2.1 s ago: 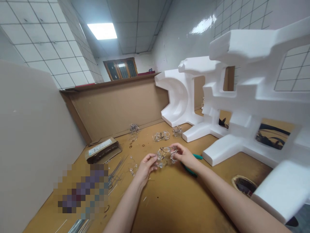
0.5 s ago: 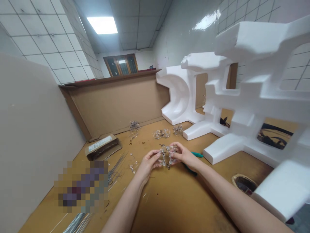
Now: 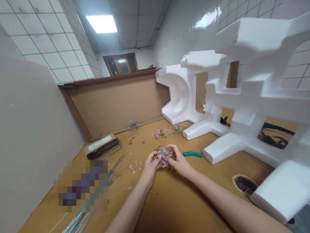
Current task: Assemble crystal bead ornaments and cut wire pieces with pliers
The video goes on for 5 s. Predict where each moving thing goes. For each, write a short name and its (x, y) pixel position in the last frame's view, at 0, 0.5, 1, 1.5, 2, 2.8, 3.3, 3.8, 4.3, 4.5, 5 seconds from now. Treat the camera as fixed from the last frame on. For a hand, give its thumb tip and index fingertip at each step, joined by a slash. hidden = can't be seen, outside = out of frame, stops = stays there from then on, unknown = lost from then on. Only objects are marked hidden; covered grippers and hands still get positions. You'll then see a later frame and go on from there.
crystal bead and wire ornament: (165, 157) (166, 152) (164, 161) (174, 158) (175, 159) (176, 157) (173, 160) (173, 158) (165, 162) (164, 167) (162, 177)
left hand: (162, 155)/(161, 154) (156, 153)/(155, 152) (155, 157)/(159, 155) (161, 154)/(163, 147) (165, 156)/(170, 151) (182, 171)/(164, 151) (182, 176)/(173, 155) unknown
right hand: (166, 157)/(167, 149) (173, 150)/(173, 141) (169, 168)/(166, 146) (168, 154)/(167, 150) (172, 149)/(170, 149) (173, 148)/(173, 149) (167, 155)/(167, 152) (167, 159)/(168, 156) unknown

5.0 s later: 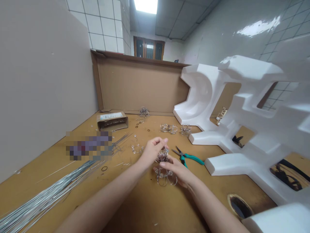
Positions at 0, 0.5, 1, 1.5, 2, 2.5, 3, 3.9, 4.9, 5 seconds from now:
crystal bead and wire ornament: (164, 166) (160, 154) (171, 148) (169, 148) (169, 151) (169, 152) (169, 153) (167, 151) (154, 120) (155, 122)
left hand: (167, 140)/(166, 147) (150, 132)/(151, 138) (162, 148)/(164, 141) (161, 146)/(158, 143) (159, 150)/(158, 147) (161, 149)/(159, 149) (161, 151)/(159, 150) (159, 147)/(158, 146) (150, 116)/(150, 116) (150, 116)/(151, 117)
right hand: (161, 162)/(157, 158) (169, 155)/(168, 144) (182, 143)/(179, 142) (180, 147)/(178, 142) (180, 150)/(182, 147) (178, 151)/(180, 149) (179, 151)/(181, 149) (179, 148)/(178, 144) (171, 154)/(171, 145) (171, 153)/(171, 145)

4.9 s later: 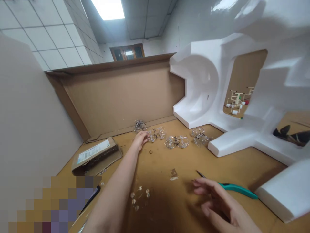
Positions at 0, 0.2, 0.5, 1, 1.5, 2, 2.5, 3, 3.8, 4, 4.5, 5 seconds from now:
crystal bead and wire ornament: (155, 135) (156, 136) (158, 134) (156, 133) (151, 135) (150, 132) (169, 151) (187, 162) (195, 156) (192, 152) (191, 159) (190, 160)
left hand: (148, 131)/(149, 131) (149, 131)/(149, 131) (144, 131)/(144, 130) (154, 138)/(151, 129) (153, 138)/(149, 131) (153, 132)/(151, 131) (150, 151)/(151, 150) (168, 159)/(164, 137) (182, 176)/(175, 147) (179, 167)/(171, 144) (168, 165)/(166, 159) (171, 160)/(169, 157)
right hand: (202, 208)/(195, 183) (203, 205)/(195, 183) (203, 201)/(195, 184) (202, 200)/(195, 182) (203, 196)/(197, 181) (205, 193)/(199, 180) (202, 169)/(195, 135) (209, 152)/(201, 139) (219, 140)/(212, 126) (217, 141)/(210, 126) (220, 160)/(216, 149) (208, 157)/(209, 150)

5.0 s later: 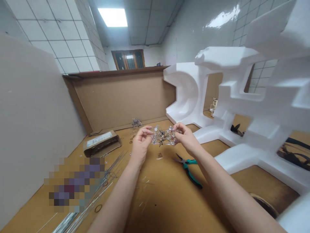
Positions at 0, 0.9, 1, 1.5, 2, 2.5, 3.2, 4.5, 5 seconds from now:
crystal bead and wire ornament: (164, 136) (165, 135) (164, 134) (165, 138) (166, 140) (167, 139) (164, 137) (165, 152) (163, 151)
left hand: (153, 136)/(152, 134) (156, 137)/(155, 136) (151, 134)/(149, 133) (160, 139)/(158, 139) (155, 142)/(153, 140) (156, 141)/(155, 136) (153, 139)/(153, 132) (151, 154)/(154, 154) unknown
right hand: (173, 134)/(174, 131) (172, 135)/(171, 133) (177, 133)/(176, 131) (172, 138)/(170, 136) (176, 133)/(176, 133) (178, 136)/(176, 129) (177, 134)/(175, 129) (176, 142)/(174, 143) (171, 156)/(168, 157)

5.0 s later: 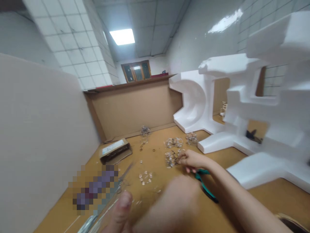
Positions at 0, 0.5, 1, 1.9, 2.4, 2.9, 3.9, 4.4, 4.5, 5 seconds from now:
small bunch of thin silver wires: hidden hidden hidden hidden hidden (125, 174) hidden (103, 122) (102, 125) (148, 143)
right hand: (183, 164)/(180, 164) (178, 159)/(176, 158) (176, 175)/(176, 172) (184, 188)/(183, 189) (185, 187)/(183, 188) (185, 187)/(184, 190) (186, 189)/(184, 191) (185, 190)/(184, 191) (185, 190)/(184, 192) (184, 180)/(182, 181)

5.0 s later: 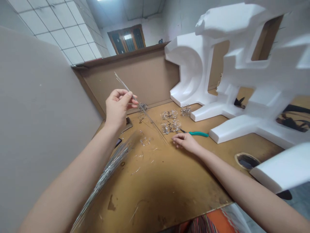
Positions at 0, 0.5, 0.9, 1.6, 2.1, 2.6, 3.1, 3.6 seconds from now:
small bunch of thin silver wires: (140, 107) (152, 119) (152, 126) (139, 120) (126, 120) (149, 125) (173, 130) (185, 106)
left hand: (132, 93)/(129, 94) (144, 106)/(142, 107) (141, 114)/(140, 115) (131, 115)/(130, 116) (111, 116)/(110, 116) unknown
right hand: (173, 139)/(172, 141) (172, 141)/(168, 143) (169, 143)/(169, 146) (171, 140)/(173, 141) (177, 142)/(174, 138) (205, 121)/(204, 116) (175, 133)/(173, 124) (183, 110)/(181, 115)

